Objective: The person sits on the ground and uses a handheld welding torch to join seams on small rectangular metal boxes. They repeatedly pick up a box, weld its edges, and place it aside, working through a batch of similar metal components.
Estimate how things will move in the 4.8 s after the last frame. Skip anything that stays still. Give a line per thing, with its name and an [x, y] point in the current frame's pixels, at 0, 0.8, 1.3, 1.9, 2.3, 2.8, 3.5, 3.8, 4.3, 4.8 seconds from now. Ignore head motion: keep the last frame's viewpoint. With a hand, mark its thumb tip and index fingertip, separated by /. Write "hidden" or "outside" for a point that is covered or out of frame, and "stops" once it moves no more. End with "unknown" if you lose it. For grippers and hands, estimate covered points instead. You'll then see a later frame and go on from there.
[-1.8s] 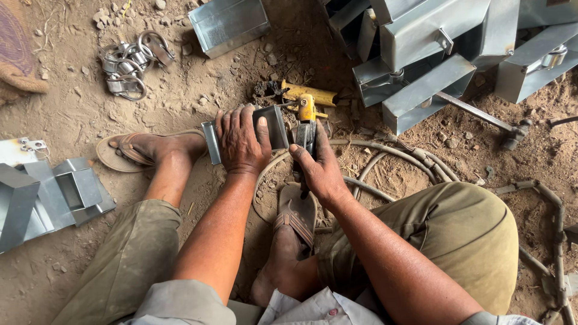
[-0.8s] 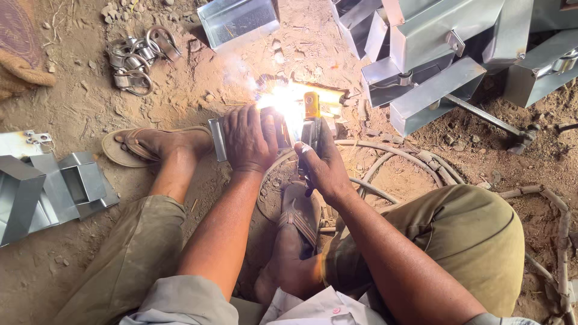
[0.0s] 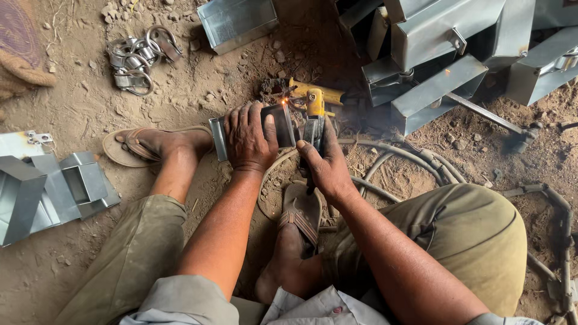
yellow and black welding electrode holder: [313, 128] [310, 129] [311, 129] [317, 128] [330, 122] [338, 132] [311, 146] stops
open rectangular sheet-metal box: [253, 131] [252, 131] [251, 131] [253, 132] [254, 132] [243, 114] stops
left hand: [269, 116]/[258, 102] [269, 116]/[258, 103] [270, 117]/[260, 105] [272, 115]/[260, 101] [265, 117]/[259, 105] [249, 132]/[249, 120] [254, 119]/[247, 112] stops
right hand: [301, 145]/[322, 115] [298, 145]/[320, 117] [302, 144]/[306, 125] [305, 144]/[330, 115] [317, 134]/[336, 106] [323, 156]/[348, 116] [297, 176]/[321, 131] [293, 175]/[321, 132] [294, 175]/[318, 132] [296, 176]/[313, 133]

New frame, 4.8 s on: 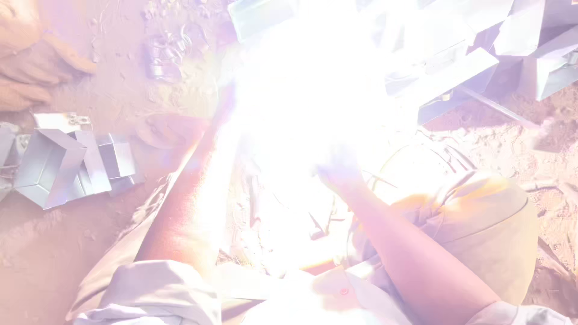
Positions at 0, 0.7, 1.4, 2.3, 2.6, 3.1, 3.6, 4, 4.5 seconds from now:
yellow and black welding electrode holder: [319, 126] [319, 127] [326, 119] [333, 118] [349, 114] [346, 135] [347, 125] [342, 119] [313, 130]
open rectangular sheet-metal box: [260, 95] [260, 95] [260, 96] [260, 95] [260, 96] [269, 110] [266, 108] [267, 128] [258, 140]
left hand: [269, 102]/[264, 96] [270, 104]/[263, 98] [270, 102]/[263, 97] [266, 118]/[262, 88] [262, 79]/[262, 80] [271, 89]/[253, 72] [282, 100]/[261, 83] [266, 124]/[267, 129] [269, 126]/[266, 125]
right hand: [307, 154]/[325, 115] [304, 155]/[329, 115] [310, 150]/[330, 108] [315, 142]/[336, 107] [329, 135]/[353, 102] [332, 146]/[352, 122] [332, 139]/[351, 113] [329, 144]/[351, 100] [310, 163]/[319, 110]

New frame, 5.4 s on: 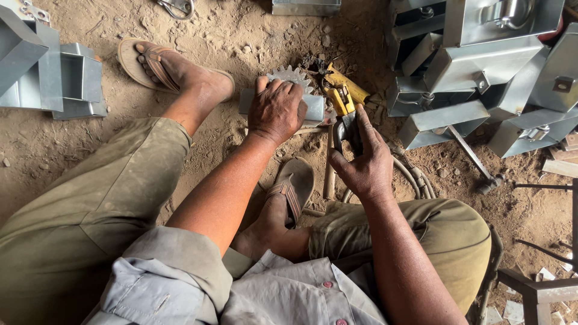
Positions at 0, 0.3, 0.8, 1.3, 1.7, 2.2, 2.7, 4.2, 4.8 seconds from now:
yellow and black welding electrode holder: [347, 121] [347, 120] [351, 117] [348, 121] [349, 120] [372, 114] [364, 119] [377, 115] [388, 114]
open rectangular sheet-metal box: [282, 106] [284, 106] [283, 106] [284, 106] [282, 105] [283, 105] [283, 105] [283, 104] [286, 124]
left hand: [302, 99]/[295, 95] [301, 98]/[295, 95] [302, 103]/[296, 91] [300, 98]/[299, 75] [299, 100]/[297, 74] [300, 99]/[300, 77] [300, 97]/[299, 77] [299, 95]/[299, 77] [294, 125]/[303, 112]
right hand: [332, 154]/[361, 103] [333, 153]/[361, 103] [333, 150]/[361, 102] [333, 154]/[361, 104] [336, 154]/[362, 108] [343, 145]/[381, 97] [346, 148]/[380, 103] [352, 137]/[395, 98] [365, 135]/[403, 98]

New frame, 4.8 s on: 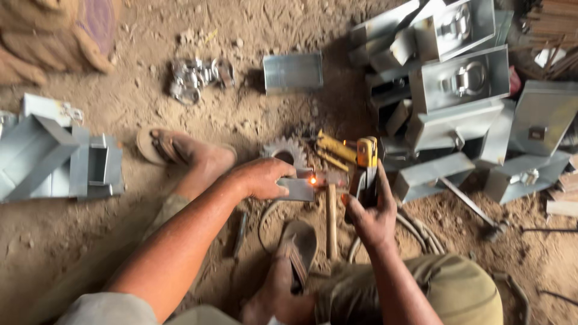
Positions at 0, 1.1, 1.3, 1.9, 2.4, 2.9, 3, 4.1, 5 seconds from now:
yellow and black welding electrode holder: [364, 175] [372, 179] [369, 190] [362, 201] [370, 207] [361, 197] [356, 197] [341, 187] [344, 186]
open rectangular sheet-metal box: [278, 187] [299, 62] stops
open rectangular sheet-metal box: [33, 157] [33, 157] [29, 172] [78, 159] [199, 185] [280, 165] [282, 164] [293, 160] [293, 159]
left hand: [284, 189]/[292, 176] [157, 128]/[143, 88] [66, 172]/[22, 143] [44, 145]/[66, 140] [180, 156]/[178, 143] [300, 151]/[294, 161] [301, 150]/[294, 158] [297, 180]/[289, 148] [295, 180]/[292, 147]
right hand: [346, 195]/[375, 160] [354, 198]/[375, 161] [350, 207]/[372, 171] [347, 218]/[366, 187] [353, 217]/[370, 194] [347, 215]/[377, 186] [344, 218]/[374, 187] [324, 205]/[354, 179] [328, 208]/[352, 178]

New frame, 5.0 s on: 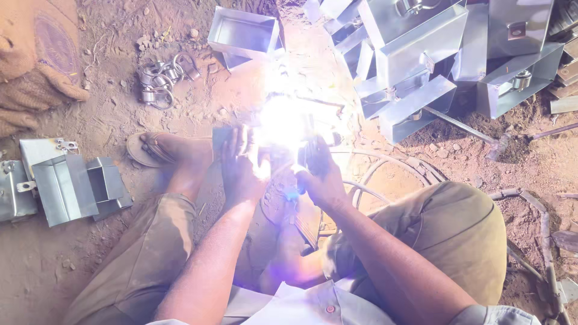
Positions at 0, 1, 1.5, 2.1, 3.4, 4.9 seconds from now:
yellow and black welding electrode holder: [309, 147] [315, 145] [341, 135] [318, 144] [309, 134] [300, 145]
open rectangular sheet-metal box: [250, 139] [253, 143] [265, 131] [265, 148] [242, 101] [251, 121]
left hand: [265, 157]/[250, 128] [248, 153]/[252, 130] [257, 154]/[239, 128] [264, 173]/[258, 148] [267, 119]/[218, 95] [268, 136]/[222, 111]
right hand: [299, 173]/[317, 136] [305, 167]/[331, 130] [327, 158]/[354, 117] [317, 170]/[308, 139] [299, 163]/[312, 131] [286, 167]/[301, 128]

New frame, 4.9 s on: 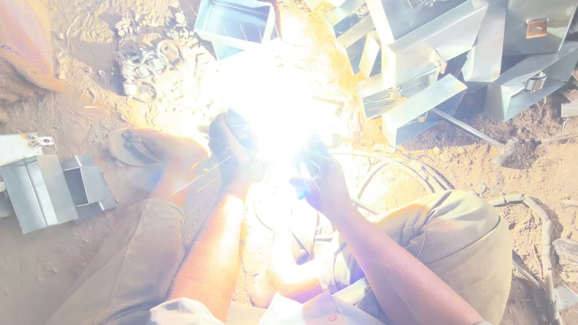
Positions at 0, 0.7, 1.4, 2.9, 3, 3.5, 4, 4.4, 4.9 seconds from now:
yellow and black welding electrode holder: [305, 152] [301, 144] hidden [344, 146] [343, 155] [334, 217] [334, 202] [325, 196] [340, 166]
open rectangular sheet-metal box: [253, 126] [249, 125] hidden [216, 170] [215, 180] [266, 218] [283, 220] [276, 213] [262, 172]
left hand: [270, 138]/[220, 110] [272, 140]/[221, 112] [274, 139]/[221, 112] [263, 195]/[206, 154] [264, 209]/[204, 162] [225, 175]/[264, 171] [235, 209]/[224, 179] [303, 233]/[230, 187] [277, 191]/[228, 146]
right hand: [291, 177]/[307, 132] [290, 174]/[314, 125] [290, 181]/[305, 144] [337, 168]/[335, 154] [338, 178]/[334, 162] [340, 254]/[309, 198] [347, 229]/[316, 196] [339, 210]/[309, 194] [342, 172]/[321, 166]

